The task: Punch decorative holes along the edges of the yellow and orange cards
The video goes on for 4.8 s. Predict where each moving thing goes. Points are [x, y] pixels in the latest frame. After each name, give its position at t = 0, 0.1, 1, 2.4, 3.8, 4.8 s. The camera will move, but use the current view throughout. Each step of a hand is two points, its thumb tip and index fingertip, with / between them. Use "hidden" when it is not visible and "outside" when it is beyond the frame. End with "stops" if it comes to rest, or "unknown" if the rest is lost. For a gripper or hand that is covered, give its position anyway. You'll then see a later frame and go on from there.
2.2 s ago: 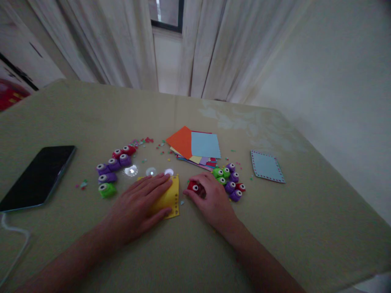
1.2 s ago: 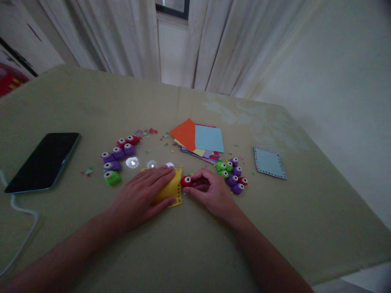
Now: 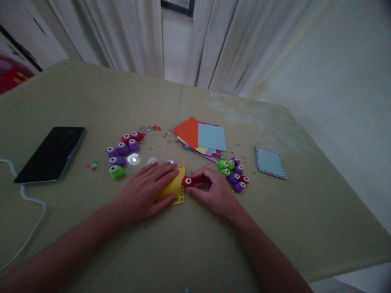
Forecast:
right hand: [185, 190]/[191, 181] [185, 188]/[190, 180] [187, 185]/[186, 179] [181, 179]/[186, 176] [181, 182]/[192, 175] [177, 157]/[175, 155]

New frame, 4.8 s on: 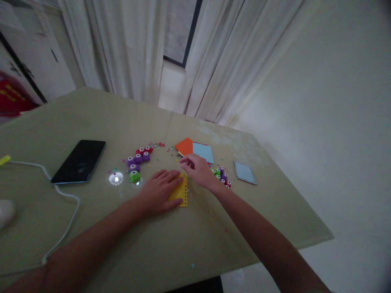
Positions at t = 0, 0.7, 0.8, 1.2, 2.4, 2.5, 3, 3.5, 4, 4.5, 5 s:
purple craft punch: [146, 156] [196, 171] [199, 176] [194, 181] [191, 184] [191, 184] [189, 183] stops
right hand: [182, 165]/[180, 163] [195, 174]/[191, 166] [199, 179]/[196, 170] [194, 184]/[194, 173] [192, 186]/[189, 178] [192, 186]/[189, 178] [190, 185]/[189, 179] [189, 185]/[187, 179] [189, 185]/[187, 179] [189, 185]/[187, 179] [194, 177]/[194, 174]

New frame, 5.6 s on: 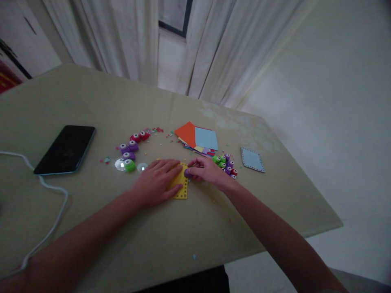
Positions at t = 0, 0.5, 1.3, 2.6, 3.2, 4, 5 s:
purple craft punch: [188, 173] [189, 174] [192, 173] [217, 165] stops
red craft punch: [144, 135] [144, 135] [144, 135] [189, 152] [192, 165] [188, 166] [186, 167]
right hand: [186, 171]/[188, 168] [185, 172]/[190, 169] [190, 170]/[189, 167] [183, 154]/[186, 148] [190, 169]/[190, 164] [188, 171]/[187, 163] [188, 170]/[185, 163]

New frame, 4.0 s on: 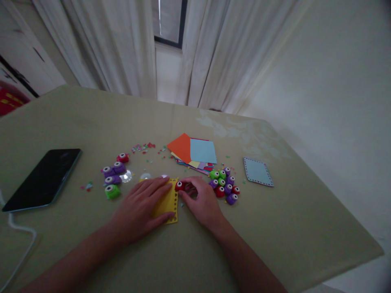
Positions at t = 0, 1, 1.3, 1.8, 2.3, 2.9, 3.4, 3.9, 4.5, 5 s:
right hand: [180, 192]/[178, 183] [179, 192]/[176, 184] [182, 182]/[182, 181] [176, 185]/[178, 181] [176, 184]/[180, 183] [177, 185]/[180, 185] [175, 186]/[179, 185] [175, 186]/[181, 185] [176, 188]/[181, 185] [180, 186]/[177, 183]

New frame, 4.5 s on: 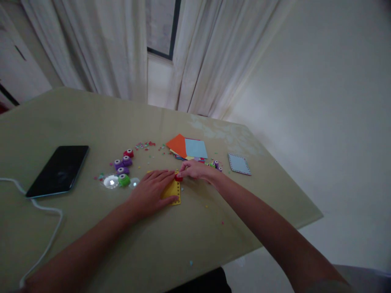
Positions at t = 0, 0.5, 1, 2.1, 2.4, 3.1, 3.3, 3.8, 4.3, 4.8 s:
red craft punch: [178, 177] [182, 176] [196, 169] [201, 167] stops
purple craft punch: [127, 161] [127, 161] [127, 161] [188, 162] [185, 170] [185, 169] [184, 170] [183, 172] [180, 175] [179, 174]
left hand: [177, 195]/[177, 175] [177, 195]/[177, 176] [173, 195]/[178, 178] [171, 190]/[174, 174] [172, 190]/[171, 173] [171, 188]/[169, 172] [170, 188]/[169, 171] [171, 187]/[169, 171] [171, 187]/[170, 173] [172, 190]/[175, 178]
right hand: [177, 176]/[181, 174] [180, 174]/[177, 173] [194, 172]/[191, 171] [188, 168]/[182, 159] [185, 175]/[180, 166] [185, 173]/[183, 166] [184, 174]/[182, 167] [183, 176]/[181, 168] [180, 179]/[178, 172] [180, 178]/[179, 171]

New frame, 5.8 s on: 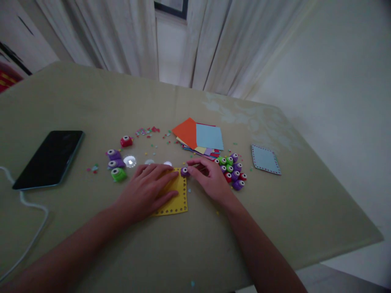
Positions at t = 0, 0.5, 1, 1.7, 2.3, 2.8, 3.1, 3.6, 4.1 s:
yellow card: [169, 190] [169, 190] [169, 190] [169, 190] [169, 192] [170, 188] [168, 184] [174, 171] [179, 167]
purple craft punch: [185, 172] [184, 172] [184, 172] [184, 172] [205, 167] hidden hidden hidden hidden
left hand: [176, 190]/[179, 175] [176, 190]/[178, 176] [176, 190]/[179, 176] [176, 189]/[178, 175] [175, 188]/[178, 176] [175, 191]/[176, 167] [171, 181]/[167, 166] [162, 162]/[157, 160] [157, 160]/[160, 161]
right hand: [187, 168]/[186, 164] [183, 168]/[184, 165] [181, 170]/[189, 168] [181, 171]/[190, 169] [201, 168]/[200, 168] [207, 167]/[203, 159] [176, 167]/[177, 163] [188, 165]/[189, 165] [192, 163]/[191, 167]

